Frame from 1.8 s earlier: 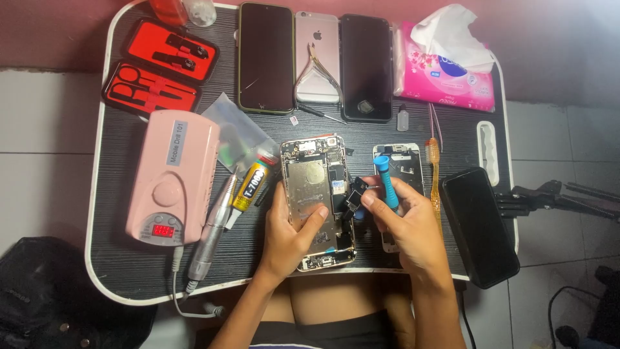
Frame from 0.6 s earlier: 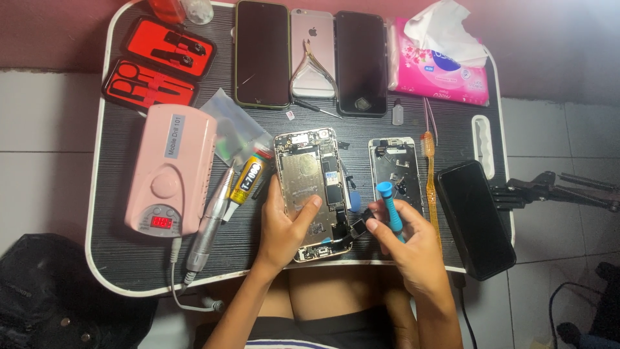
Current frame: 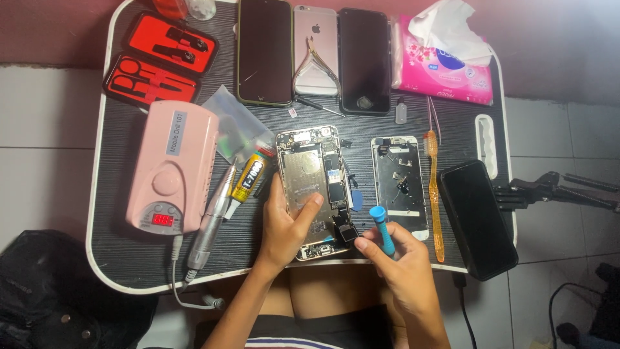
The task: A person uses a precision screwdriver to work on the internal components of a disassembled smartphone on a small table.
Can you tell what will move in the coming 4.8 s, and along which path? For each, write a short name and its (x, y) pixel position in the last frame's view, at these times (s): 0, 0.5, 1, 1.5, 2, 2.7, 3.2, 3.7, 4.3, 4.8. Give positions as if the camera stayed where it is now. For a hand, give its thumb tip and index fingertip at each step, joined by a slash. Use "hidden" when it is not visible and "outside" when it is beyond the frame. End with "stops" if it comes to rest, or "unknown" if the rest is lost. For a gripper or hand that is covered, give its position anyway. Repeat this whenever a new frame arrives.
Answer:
blue precision screwdriver: (385, 234) (375, 239) (383, 240) (380, 238) (374, 236) (416, 216) (382, 201) (443, 197) (439, 179) (441, 164)
small black phone module: (347, 232) (339, 233) (343, 230) (346, 225) (345, 221) (386, 200) (357, 187) hidden hidden hidden
left hand: (318, 201)/(307, 171) (319, 201)/(306, 173) (320, 202)/(305, 176) (330, 214)/(299, 168) (330, 214)/(295, 165) (310, 202)/(293, 161) (304, 206)/(293, 164) (305, 210)/(294, 169) stops
right hand: (360, 245)/(366, 240) (352, 245)/(355, 239) (358, 243)/(361, 241) (358, 238)/(360, 235) (353, 237)/(359, 227) (394, 215)/(400, 204) (364, 203)/(368, 195) (425, 190)/(421, 176) (422, 178)/(422, 159) (426, 165)/(427, 156)

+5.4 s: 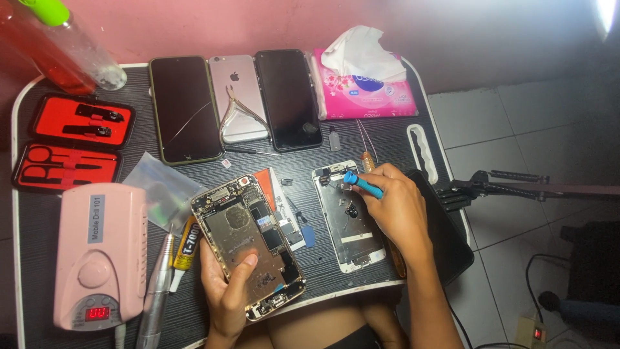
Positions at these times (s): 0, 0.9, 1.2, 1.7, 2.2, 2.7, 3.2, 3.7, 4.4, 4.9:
opened smartphone chassis: (248, 247) (246, 246) (248, 245) (240, 239) (247, 242) (246, 242) (227, 243) (221, 245) stops
blue precision screwdriver: (369, 188) (330, 195) (328, 196) (323, 200) (316, 207) (329, 218) (248, 328) (256, 304) (209, 317) (225, 306)
left hand: (250, 264)/(226, 217) (248, 262)/(230, 218) (253, 260)/(229, 217) (284, 265)/(187, 222) (295, 260)/(208, 217) (281, 255)/(203, 220) (254, 249)/(184, 238) (254, 248)/(182, 242) (255, 251)/(180, 246) (255, 251)/(178, 249)
right hand: (358, 192)/(356, 180) (334, 196)/(340, 187) (335, 197)/(338, 182) (334, 199)/(338, 186) (334, 204)/(331, 189) (342, 205)/(341, 189) (288, 272)/(287, 247) (290, 281)/(280, 249) (270, 264)/(272, 243) (286, 277)/(266, 240)

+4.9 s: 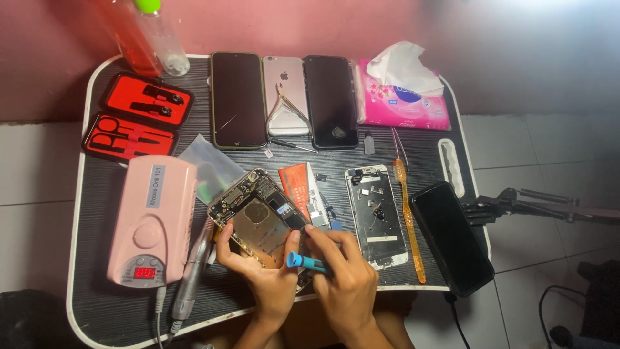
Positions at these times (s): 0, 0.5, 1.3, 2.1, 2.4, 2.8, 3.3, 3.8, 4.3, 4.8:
opened smartphone chassis: (263, 231) (273, 236) (280, 239) (282, 238) (282, 239) (281, 238) stops
blue precision screwdriver: (313, 265) (371, 190) (337, 200) stops
thin black flex cable: (325, 203) (325, 203) hidden hidden (325, 180) (320, 176) (333, 199) (350, 229) (344, 237) (344, 234)
left hand: (296, 239)/(230, 226) (293, 247)/(223, 218) (297, 249)/(231, 217) (296, 250)/(231, 216) (297, 251)/(233, 215) (297, 250)/(232, 215) (294, 249)/(230, 215) (302, 251)/(231, 215) stops
right hand: (323, 267)/(311, 228) (363, 210)/(365, 191) (332, 203)/(332, 192) (333, 195)/(336, 186) (337, 189)/(338, 183) (327, 182)/(329, 180) (346, 204)/(357, 188) (344, 238)/(340, 233) (331, 244)/(340, 234) (338, 239)/(347, 230)

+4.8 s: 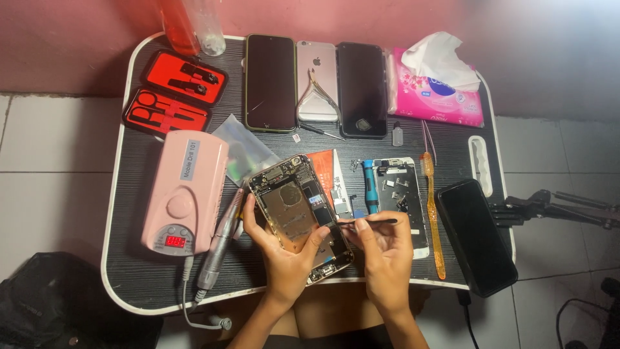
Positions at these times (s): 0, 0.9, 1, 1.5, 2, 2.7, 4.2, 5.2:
thin black flex cable: (368, 222) (368, 226) (369, 224) (365, 228) hidden hidden hidden (358, 180)
left hand: (322, 236)/(255, 199) (321, 233)/(254, 198) (321, 233)/(254, 198) (319, 232)/(254, 197) (317, 228)/(250, 197) (317, 232)/(264, 195) stops
right hand: (360, 227)/(370, 219) (356, 231)/(367, 223) (357, 229)/(370, 221) (353, 236)/(364, 228) (341, 258)/(351, 256) (350, 256)/(360, 257) (343, 251)/(351, 250) (380, 194)/(371, 173)

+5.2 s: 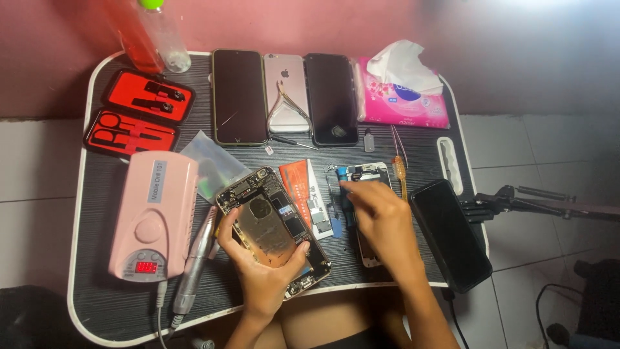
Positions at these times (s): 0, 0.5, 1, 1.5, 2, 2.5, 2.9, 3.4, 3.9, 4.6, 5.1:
opened smartphone chassis: (273, 233) (276, 229) (284, 230) stops
blue precision screwdriver: (345, 194) (353, 192) (469, 230) (457, 237) (444, 256) (462, 250) (414, 250) (398, 251) (397, 250) (396, 242) (395, 243)
left hand: (301, 249)/(238, 210) (305, 249)/(243, 208) (311, 253)/(252, 208) (313, 252)/(257, 207) stops
right hand: (355, 202)/(344, 182) (351, 214)/(358, 189) (456, 236)/(481, 218) (437, 242)/(465, 227) (419, 254)/(447, 244) (441, 251)/(472, 243) (397, 254)/(420, 239) (377, 254)/(404, 242) (376, 253)/(403, 243) (383, 236)/(406, 236) (382, 236)/(404, 235)

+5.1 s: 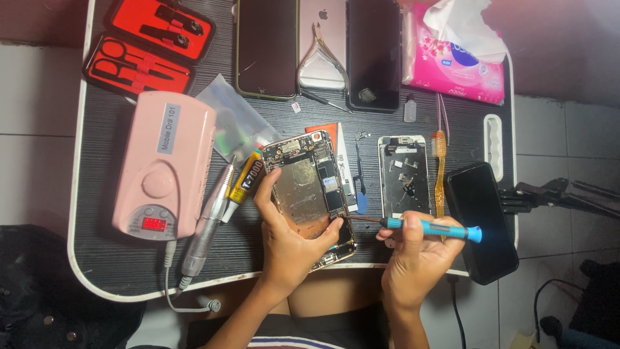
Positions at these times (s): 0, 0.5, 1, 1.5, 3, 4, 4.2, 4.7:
blue precision screwdriver: (423, 228) (424, 228) (426, 236) (425, 240) (392, 238) (390, 239) (391, 245) (394, 236)
left hand: (334, 224)/(280, 172) (334, 225)/(280, 172) (334, 223)/(279, 171) (334, 225)/(279, 171) (334, 223)/(284, 169) (328, 225)/(267, 165) stops
right hand: (410, 219)/(434, 221) (410, 219)/(436, 220) (405, 225)/(435, 229) (402, 230)/(432, 233) (369, 246)/(437, 260) (387, 250)/(437, 260) (377, 255)/(430, 270) (376, 264)/(444, 251)

